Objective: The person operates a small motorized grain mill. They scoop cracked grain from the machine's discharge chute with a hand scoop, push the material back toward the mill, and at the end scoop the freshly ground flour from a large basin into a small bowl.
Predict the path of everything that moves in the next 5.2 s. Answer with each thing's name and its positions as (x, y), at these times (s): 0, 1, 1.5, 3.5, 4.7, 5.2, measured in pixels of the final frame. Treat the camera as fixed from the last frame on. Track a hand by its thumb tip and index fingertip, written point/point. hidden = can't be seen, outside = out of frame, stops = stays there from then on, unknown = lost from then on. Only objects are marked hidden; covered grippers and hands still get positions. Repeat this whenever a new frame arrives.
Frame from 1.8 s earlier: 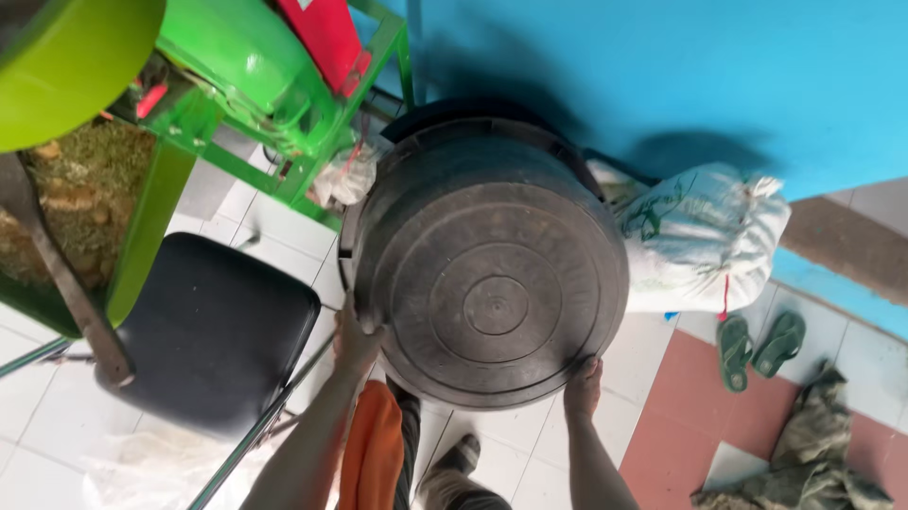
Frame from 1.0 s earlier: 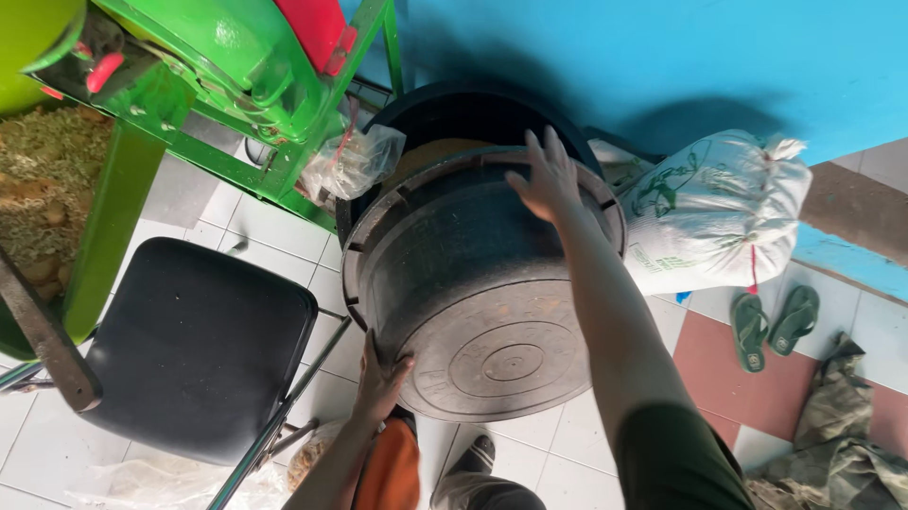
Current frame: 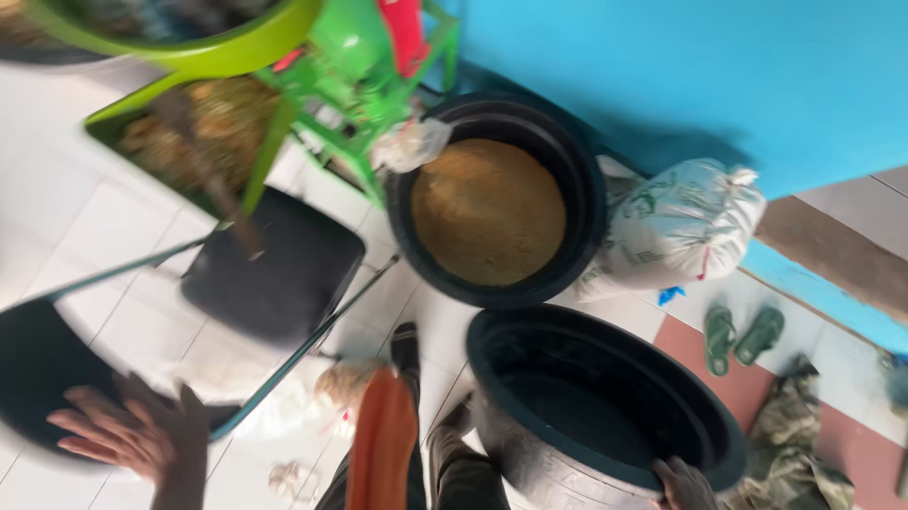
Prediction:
left hand: (173, 380)/(81, 391) (114, 456)/(73, 467) (254, 350)/(227, 329) unknown
right hand: (634, 475)/(638, 437) (521, 306)/(539, 291) outside (294, 90)/(316, 92) (326, 61)/(337, 57) unknown

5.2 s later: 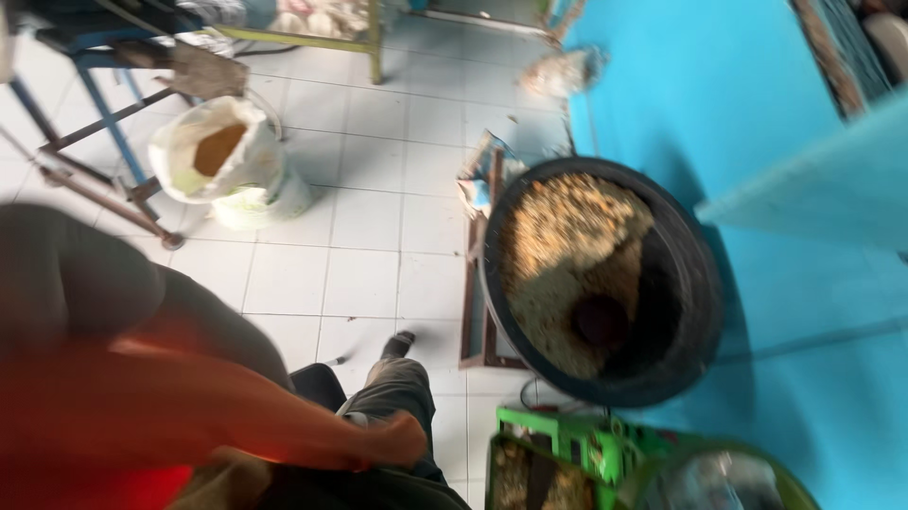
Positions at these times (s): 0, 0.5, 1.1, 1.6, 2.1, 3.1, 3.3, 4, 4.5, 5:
orange cloth: (184, 418) (302, 197) (385, 161) (468, 190) (351, 51) outside outside outside outside hidden
left hand: (372, 333)/(407, 312) (325, 152)/(316, 141) (398, 128)/(394, 120) (495, 193)/(505, 185) (354, 69)/(364, 78) outside outside outside outside (418, 80)/(426, 87)

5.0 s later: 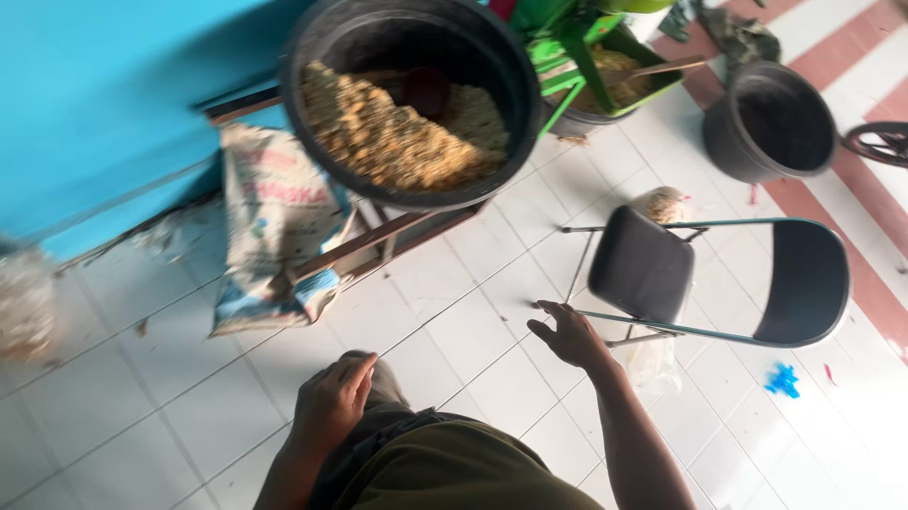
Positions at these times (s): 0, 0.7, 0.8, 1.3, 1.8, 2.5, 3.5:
wooden spatula: (653, 69) (653, 69) (653, 69) (653, 69) (644, 82) (679, 28) (680, 40)
left hand: (367, 375)/(371, 358) (490, 255)/(495, 247) (508, 242)/(515, 238) (566, 201)/(563, 208) (578, 154)/(567, 146) (614, 95)/(593, 78) (600, 82)/(577, 70)
right hand: (526, 323)/(537, 302) (582, 167)/(584, 168) (601, 151)/(601, 143) (611, 131)/(609, 126) (684, 70)/(665, 80) (696, 25)/(703, 18) (672, 60)/(685, 52)

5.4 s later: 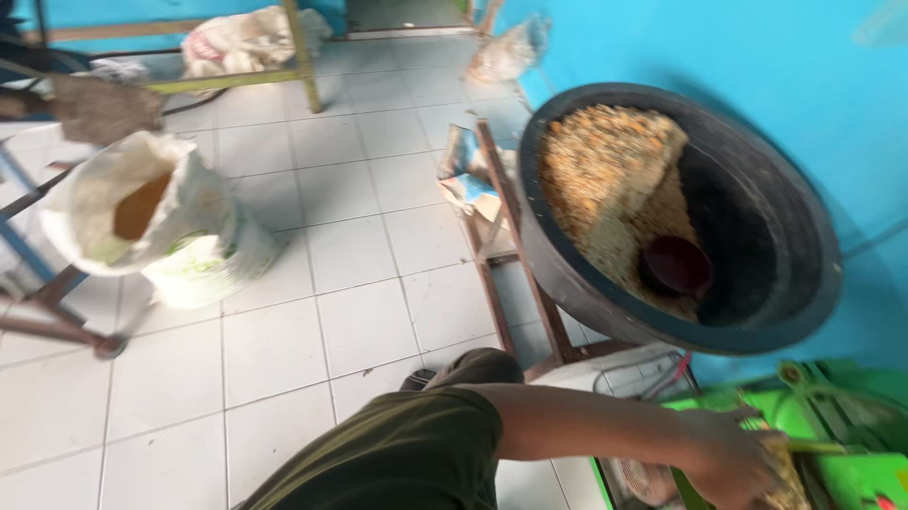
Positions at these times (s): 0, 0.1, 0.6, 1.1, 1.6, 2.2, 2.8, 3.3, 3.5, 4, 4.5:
left hand: outside/(768, 494) (747, 509)/(775, 495) (744, 500)/(780, 495) outside (725, 501)/(726, 481) (726, 499)/(739, 482) (736, 505)/(744, 471) (727, 497)/(733, 460) (745, 498)/(750, 465) (731, 480)/(737, 455) (725, 475)/(731, 454)

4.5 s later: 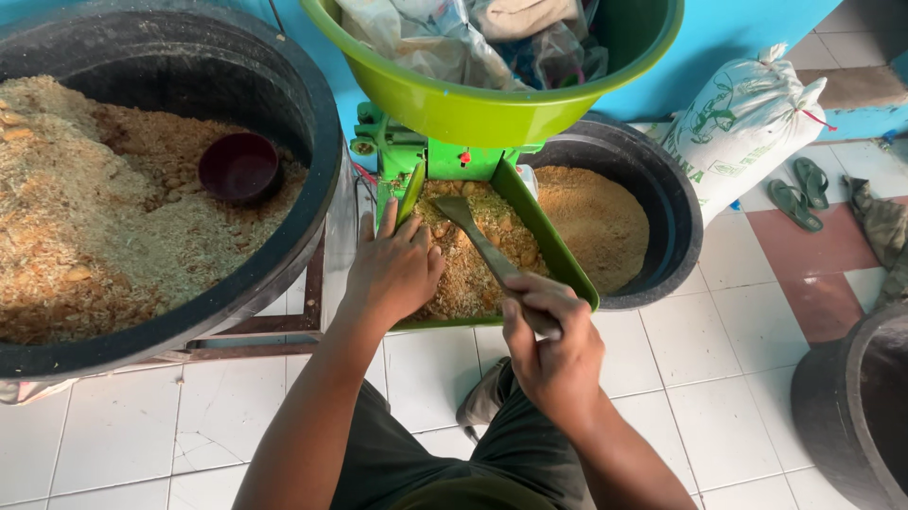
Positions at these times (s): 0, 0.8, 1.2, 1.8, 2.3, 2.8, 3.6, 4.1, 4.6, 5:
wooden spatula: (494, 259) (492, 231) (507, 233) (507, 228) (496, 233) (573, 262) (544, 244) (597, 278) (511, 248) (510, 257)
left hand: (434, 252)/(420, 232) (398, 310)/(405, 291) (434, 268)/(430, 245) (440, 275)/(432, 254) (441, 280)/(436, 257) (444, 280)/(435, 255) (440, 257)/(442, 239) (439, 256)/(452, 258) (434, 272)/(432, 256) (427, 273)/(424, 268)
right hand: (501, 292)/(530, 284) (505, 282)/(528, 268) (537, 279)/(562, 269) (521, 271)/(546, 262) (505, 284)/(525, 270) (576, 323)/(612, 316) (555, 290)/(584, 282) (625, 309)/(660, 300) (527, 284)/(554, 277) (546, 299)/(578, 289)

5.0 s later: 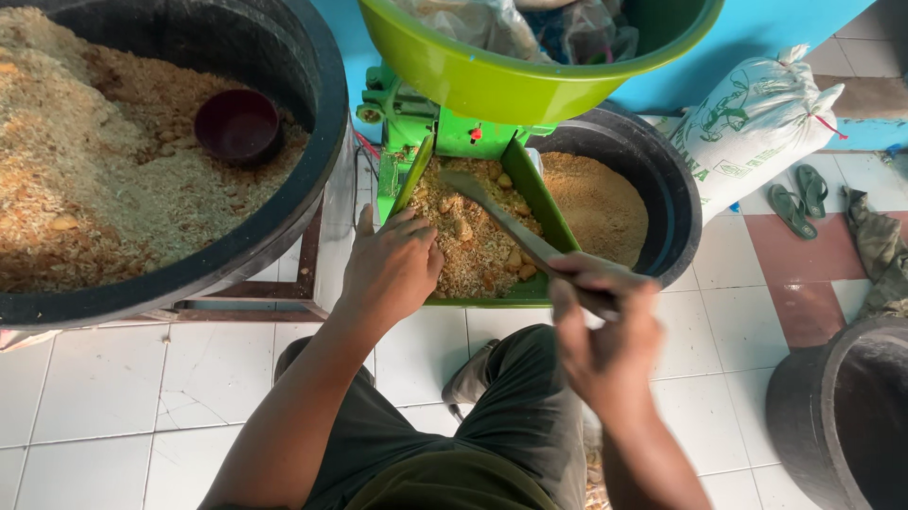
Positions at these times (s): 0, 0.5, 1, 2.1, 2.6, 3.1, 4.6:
wooden spatula: (522, 237) (486, 221) (480, 227) (490, 240) (488, 211) (536, 221) (535, 227)
left hand: (431, 248)/(428, 243) (432, 252)/(426, 244) (431, 251)/(426, 245) (429, 250)/(429, 236) (431, 255)/(432, 235) (441, 251)/(442, 222) (355, 423)/(339, 394)
right hand: (555, 282)/(588, 274) (506, 272)/(535, 264) (490, 272)/(516, 262) (494, 279)/(520, 277) (490, 262)/(509, 251) (557, 265)/(585, 262) (546, 265)/(571, 263)

